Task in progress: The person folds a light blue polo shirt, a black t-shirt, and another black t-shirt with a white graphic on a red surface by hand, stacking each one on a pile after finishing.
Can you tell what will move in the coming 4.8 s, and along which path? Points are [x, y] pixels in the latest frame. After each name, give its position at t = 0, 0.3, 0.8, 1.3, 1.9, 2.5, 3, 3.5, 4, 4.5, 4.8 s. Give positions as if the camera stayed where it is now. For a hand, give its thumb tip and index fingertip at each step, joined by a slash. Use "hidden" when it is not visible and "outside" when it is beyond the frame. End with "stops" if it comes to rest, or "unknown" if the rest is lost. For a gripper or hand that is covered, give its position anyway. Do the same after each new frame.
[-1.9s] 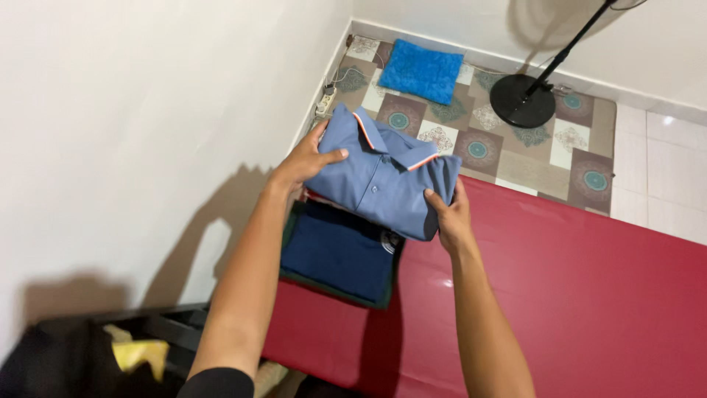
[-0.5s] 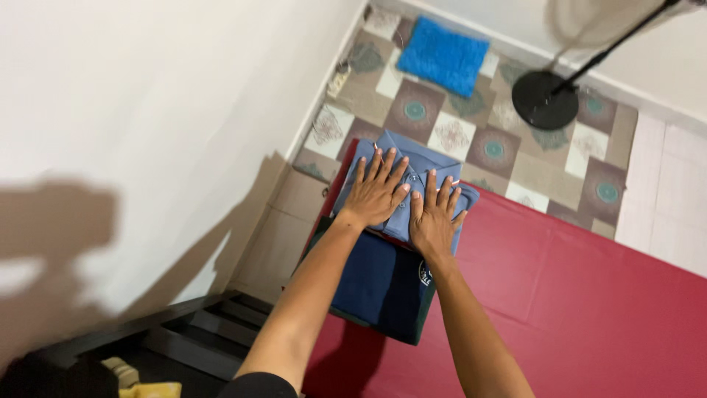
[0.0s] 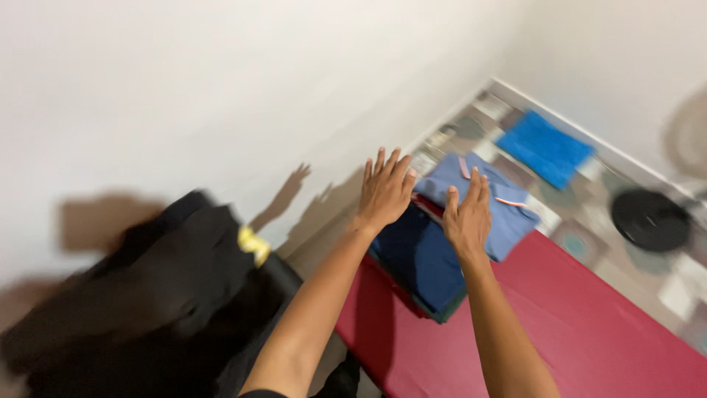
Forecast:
black t-shirt: [149, 282] [149, 282] [161, 279] [199, 269] [429, 336] outside [566, 375] [540, 358] [598, 370] [540, 332] [516, 308]
left hand: [413, 174]/[408, 155] [285, 204]/[279, 186] [140, 311]/[127, 271] [111, 276]/[125, 271] [378, 250]/[390, 260] outside [512, 344]/[509, 327] [530, 393]/[501, 397] [573, 303]/[548, 288] [499, 287]/[486, 261] [493, 316]/[495, 302]
right hand: [452, 188]/[476, 166] [338, 204]/[353, 170] [220, 295]/[205, 243] [270, 231]/[264, 228] [561, 296]/[551, 286] outside outside/[555, 392] outside outside [583, 371]/[592, 361] [561, 346]/[571, 339]

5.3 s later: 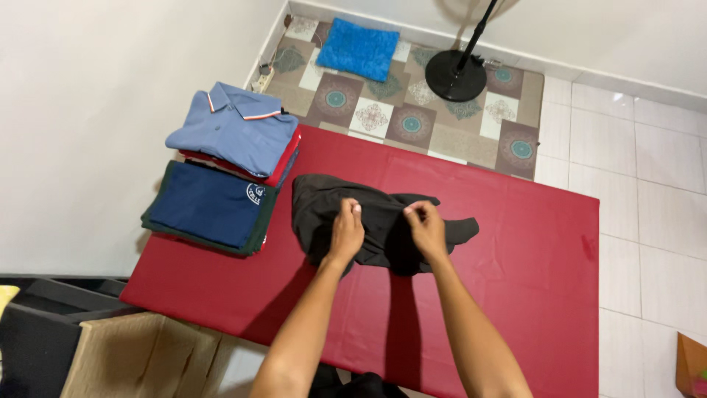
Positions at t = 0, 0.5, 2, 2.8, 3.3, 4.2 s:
black t-shirt: [378, 226] [404, 210] [420, 254] [413, 278] [400, 271] [403, 273]
left hand: [362, 206]/[359, 203] [331, 157]/[340, 135] [322, 309]/[346, 290] [303, 338]/[291, 317] [274, 312]/[261, 310] [325, 212]/[322, 205]
right hand: [405, 213]/[411, 210] [502, 218]/[494, 206] [529, 347]/[522, 338] [532, 393]/[535, 385] [517, 380]/[526, 376] [510, 251]/[525, 253]

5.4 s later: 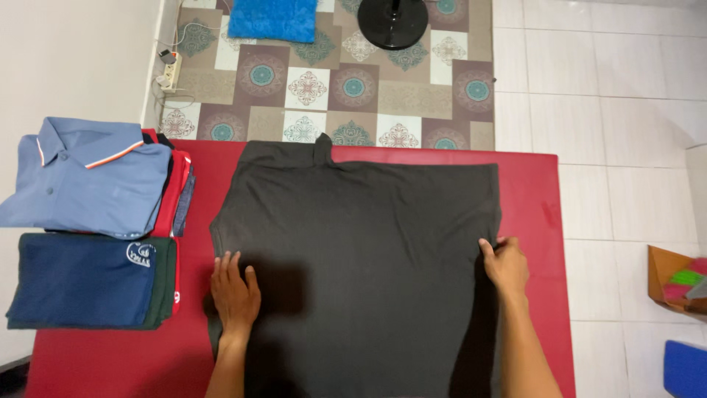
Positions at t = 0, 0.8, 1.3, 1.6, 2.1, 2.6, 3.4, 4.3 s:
black t-shirt: [362, 276] [362, 283] [367, 286] [363, 293] [362, 297] [362, 289] [366, 269] [367, 276]
left hand: [250, 265]/[236, 251] [272, 284]/[251, 264] [307, 337]/[285, 308] [324, 357]/[297, 321] [370, 350]/[366, 320] [335, 298]/[328, 270] [324, 185]/[316, 160] [341, 247]/[330, 221]
right hand: [482, 241]/[504, 242] [475, 274]/[513, 244] [491, 308]/[515, 308] [498, 335]/[523, 333] [373, 353]/[382, 324] [403, 303]/[416, 277] [430, 197]/[442, 173] [409, 249]/[424, 223]

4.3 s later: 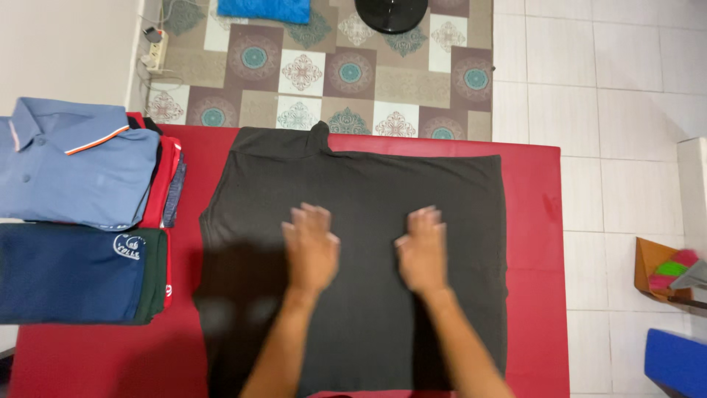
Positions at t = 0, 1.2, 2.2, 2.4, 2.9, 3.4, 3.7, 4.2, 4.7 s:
black t-shirt: [359, 268] [361, 279] [359, 271] [357, 274] [359, 242] [352, 236] [354, 235] [345, 233] [356, 228]
left hand: [332, 238]/[321, 210] [258, 345]/[213, 332] [233, 376]/[219, 356] [221, 373]/[217, 353] [214, 290]/[224, 276] [246, 286]/[222, 268] [233, 271]/[224, 258] [224, 266]/[213, 251] [223, 285]/[208, 273]
right hand: [402, 241]/[418, 214] [476, 343]/[501, 324] [491, 364]/[510, 356] [495, 351]/[497, 341] [494, 277]/[493, 278] [401, 276]/[403, 268] [283, 299]/[282, 282] [351, 240]/[359, 218] [443, 265]/[441, 248]

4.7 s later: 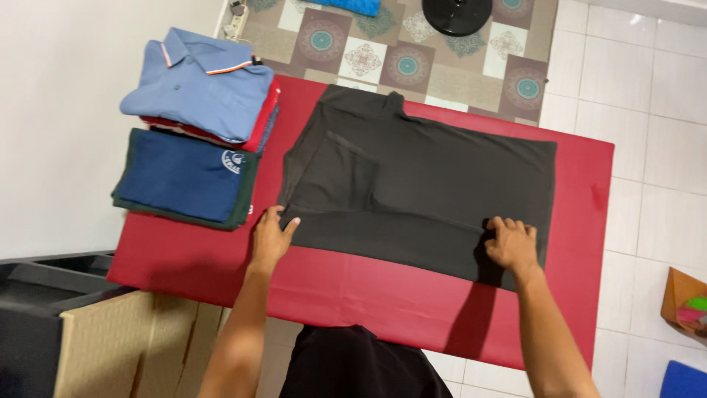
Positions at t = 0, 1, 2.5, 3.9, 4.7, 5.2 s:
black t-shirt: [420, 190] [415, 191] [415, 175] [414, 184] [415, 176] [415, 176]
left hand: [292, 220]/[281, 207] [391, 251]/[366, 216] [343, 204]/[330, 168] [301, 199]/[291, 176] [302, 207]/[306, 199] [296, 222]/[301, 220]
right hand: [494, 240]/[493, 224] [434, 253]/[443, 229] [380, 174]/[393, 171] [353, 156]/[359, 140] [385, 206]/[379, 179] [389, 236]/[387, 228]

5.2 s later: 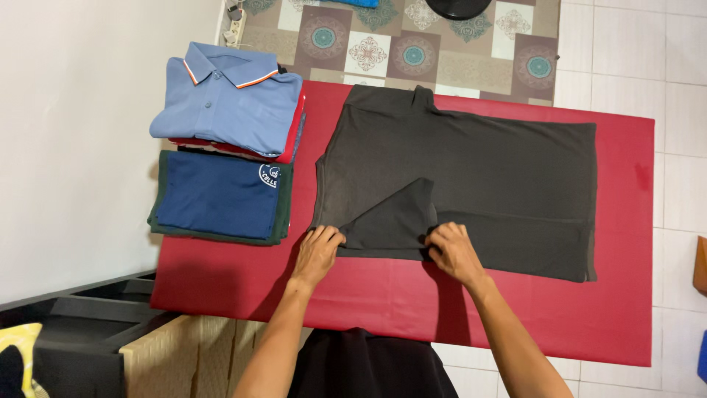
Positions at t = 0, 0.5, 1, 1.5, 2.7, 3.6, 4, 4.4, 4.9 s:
black t-shirt: [455, 188] [460, 192] [459, 197] [462, 197] [457, 201] [452, 248] [459, 247] [461, 236] [470, 229]
left hand: [335, 243]/[341, 241] [344, 247]/[345, 236] [380, 260]/[378, 227] [418, 272]/[423, 248] [326, 245]/[318, 248] [321, 300]/[316, 299] [403, 235]/[402, 220] [443, 172]/[443, 160] [454, 155]/[446, 139]
right hand: [431, 251]/[428, 243] [417, 240]/[420, 219] [457, 230]/[471, 207] [450, 232]/[451, 204] [572, 264]/[591, 271] [566, 324]/[581, 331] [521, 242]/[537, 224] [556, 177]/[562, 168] [563, 172]/[576, 159]

